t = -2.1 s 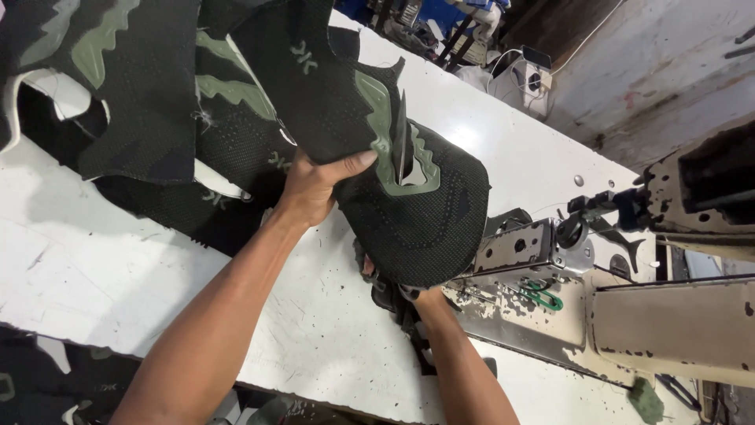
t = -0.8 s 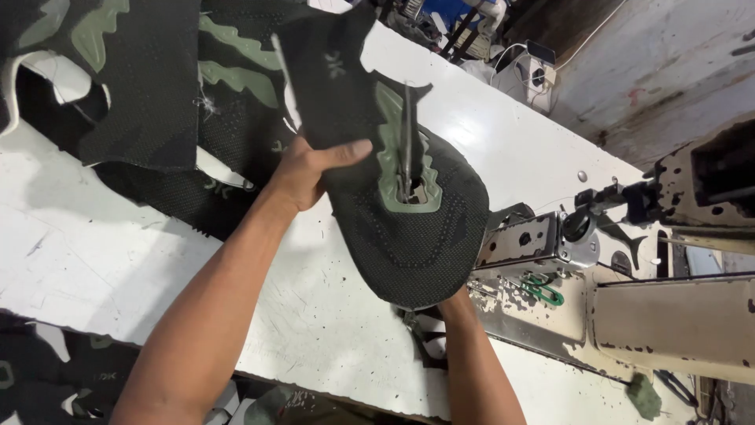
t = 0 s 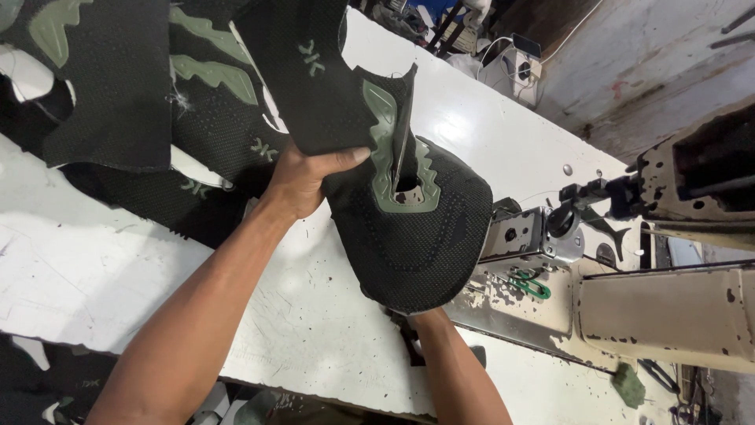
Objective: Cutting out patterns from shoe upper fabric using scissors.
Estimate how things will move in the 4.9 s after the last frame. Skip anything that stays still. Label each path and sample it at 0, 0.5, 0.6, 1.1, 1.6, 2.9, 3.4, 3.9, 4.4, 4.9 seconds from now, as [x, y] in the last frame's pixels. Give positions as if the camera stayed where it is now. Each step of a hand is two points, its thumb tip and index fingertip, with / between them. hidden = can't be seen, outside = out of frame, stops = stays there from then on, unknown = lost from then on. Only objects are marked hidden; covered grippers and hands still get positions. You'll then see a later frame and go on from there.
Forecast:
large metal scissors with black handles: [398, 165] [410, 178] [408, 177] [393, 172] [450, 278] [417, 254] [415, 252] [418, 266] [432, 262] [420, 273]
black knit shoe upper with green trim: [395, 159] [403, 169] [400, 165] [375, 150] [340, 146] [360, 222] [371, 211] [390, 171] [475, 100] hidden
black knit shoe upper with green trim: [53, 29] [53, 29] [53, 29] [53, 29] [53, 29] [53, 29] [53, 29] [53, 29] [53, 29] [72, 20]
left hand: [361, 159]/[359, 135] [370, 163]/[370, 133] [365, 160]/[367, 133] [334, 132]/[345, 111] [304, 119]/[339, 110] [349, 180]/[369, 159] [357, 177]/[356, 139] [371, 153]/[363, 135] [357, 34]/[335, 8] [85, 25]/outside
right hand: [426, 267]/[421, 259] [411, 240]/[403, 235] [409, 238]/[401, 233] [411, 225]/[399, 223] [464, 298]/[424, 295] [421, 294]/[401, 287] [408, 273]/[400, 282] [407, 305]/[387, 294] [419, 297]/[399, 293] [404, 308]/[388, 305]

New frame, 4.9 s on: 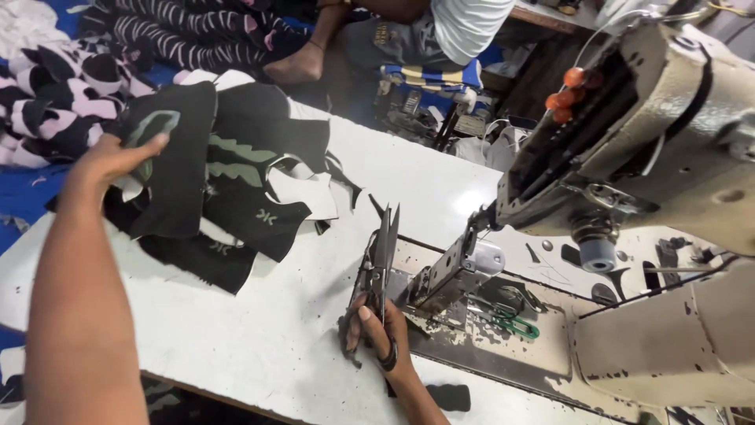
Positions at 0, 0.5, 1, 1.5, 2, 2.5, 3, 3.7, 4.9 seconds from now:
large metal scissors with black handles: [379, 277] [377, 272] [380, 275] [385, 282] [387, 276] [376, 245] [380, 266] [384, 271] [360, 282]
black knit shoe upper with green trim: [153, 142] [152, 142] [156, 141] [243, 113] [356, 186] [329, 164] [310, 152] [293, 142] [322, 148]
left hand: [160, 143]/[109, 148] [159, 153]/[116, 142] [164, 155]/[77, 107] [210, 102]/[191, 84] [330, 211]/[340, 193] [317, 200]/[324, 183] [311, 191]/[314, 174] [293, 188]/[298, 160] [329, 207]/[332, 205]
right hand: [363, 306]/[355, 309] [358, 302]/[352, 304] [361, 304]/[355, 305] [367, 311]/[360, 309] [372, 303]/[360, 298] [382, 273]/[367, 277] [377, 297]/[375, 301] [377, 315]/[378, 310] [346, 265]/[343, 274]

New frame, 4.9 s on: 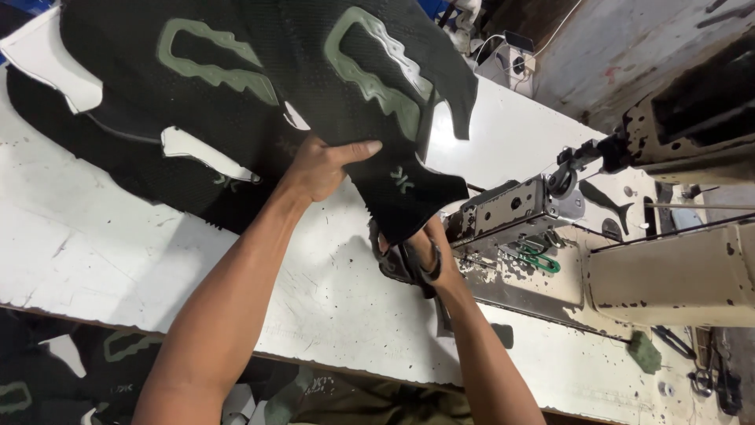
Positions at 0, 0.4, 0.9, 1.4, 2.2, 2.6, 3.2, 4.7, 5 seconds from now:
large metal scissors with black handles: [413, 242] [420, 233] [419, 188] [417, 194] [410, 193] [398, 197] [391, 201] [387, 191] [389, 192]
black knit shoe upper with green trim: [377, 71] [378, 75] [371, 81] [368, 88] [387, 115] [375, 113] [380, 127] [369, 130] [375, 132]
left hand: [375, 150]/[374, 147] [377, 153]/[378, 146] [353, 131]/[355, 114] [354, 132]/[350, 110] [359, 141]/[360, 109] [339, 140]/[343, 107] [339, 156]/[344, 110] [342, 138]/[340, 98] [348, 140]/[343, 96]
right hand: [403, 224]/[386, 230] [399, 219]/[397, 234] [423, 232]/[402, 228] [428, 233]/[401, 228] [426, 233]/[391, 232] [397, 235]/[391, 239] [387, 238]/[381, 239] [373, 228]/[368, 219] [370, 225]/[371, 222]

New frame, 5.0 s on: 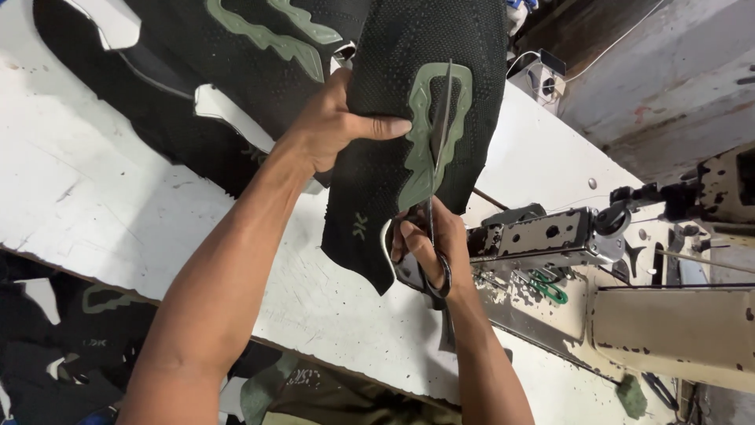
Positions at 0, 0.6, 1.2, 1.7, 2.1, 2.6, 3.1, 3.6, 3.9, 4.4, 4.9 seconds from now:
large metal scissors with black handles: [431, 195] [441, 192] [438, 184] [431, 186] [430, 183] [436, 161] [433, 143] [429, 114] [441, 107] [452, 120] [438, 142]
black knit shoe upper with green trim: [431, 130] [444, 150] [441, 144] [430, 148] [429, 149] [433, 148] [425, 151] [432, 149] [453, 143] [484, 134] [471, 141]
left hand: [403, 133]/[404, 86] [406, 146]/[418, 107] [408, 139]/[406, 108] [406, 126]/[402, 116] [401, 124]/[404, 102] [400, 127]/[402, 104] [393, 114]/[396, 85] [396, 114]/[398, 72] [404, 117]/[400, 65] [402, 129]/[403, 79] [358, 93]/[363, 62]
right hand: [406, 225]/[403, 221] [423, 242]/[414, 228] [415, 224]/[409, 213] [403, 230]/[395, 218] [408, 229]/[400, 221] [411, 211]/[405, 188] [404, 197]/[403, 182] [408, 217]/[420, 184] [406, 209]/[411, 185] [405, 198]/[393, 192] [421, 232]/[411, 228]

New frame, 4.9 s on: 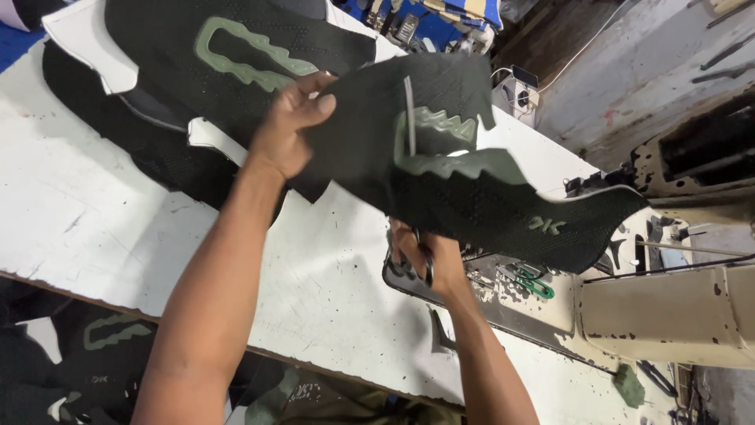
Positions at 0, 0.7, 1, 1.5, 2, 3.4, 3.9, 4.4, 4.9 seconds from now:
large metal scissors with black handles: [413, 151] [395, 149] [388, 145] [386, 122] [393, 150] [399, 151] [403, 151] [399, 150] [393, 150]
black knit shoe upper with green trim: [442, 148] [424, 135] [416, 135] [411, 110] [405, 149] [410, 131] [408, 129] [404, 126] [393, 127]
left hand: [337, 114]/[340, 88] [354, 145]/[363, 105] [347, 143]/[353, 103] [355, 132]/[357, 93] [374, 154]/[374, 126] [387, 145]/[384, 126] [396, 157]/[392, 139] [382, 134]/[376, 116] [371, 132]/[365, 107]
right hand: [406, 234]/[396, 231] [368, 224]/[372, 238] [387, 228]/[383, 228] [369, 202]/[368, 212] [376, 228]/[373, 239] [395, 237]/[398, 239] [404, 239]/[403, 238] [386, 240]/[389, 250] [378, 244]/[380, 250]

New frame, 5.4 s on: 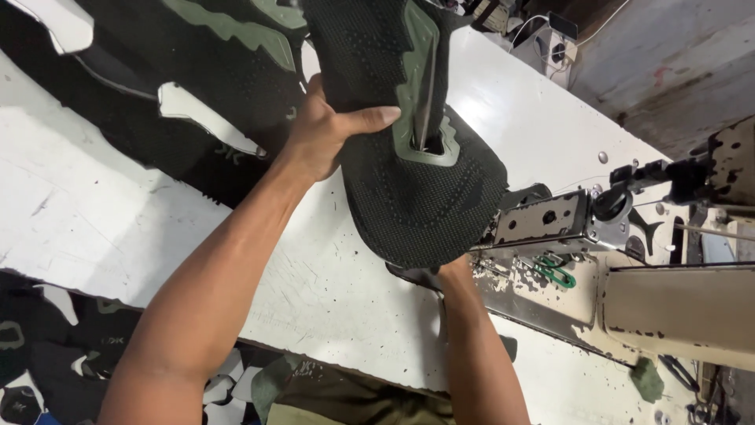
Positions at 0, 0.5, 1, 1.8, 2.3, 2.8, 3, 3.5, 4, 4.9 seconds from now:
large metal scissors with black handles: [421, 136] [423, 131] [420, 132] [437, 148] [436, 151] [432, 151] [432, 150] [438, 149] [401, 226] [463, 244]
black knit shoe upper with green trim: [415, 116] [419, 112] [415, 111] [416, 121] [424, 128] [424, 123] [424, 122] [431, 131] [408, 101] [391, 137]
left hand: [391, 121]/[385, 87] [390, 108]/[384, 82] [385, 106]/[375, 67] [392, 118]/[389, 92] [392, 111]/[387, 81] [389, 107]/[386, 80] [389, 108]/[386, 84] [396, 116]/[396, 94] [369, 89]/[366, 47] [368, 103]/[378, 61]
right hand: [406, 235]/[407, 231] [406, 231]/[406, 229] [427, 243]/[426, 240] [429, 245]/[427, 243] [430, 246]/[427, 245] [432, 254]/[429, 254] [433, 256]/[430, 255] [393, 209]/[389, 213] [393, 214]/[388, 218] [457, 295]/[444, 273]

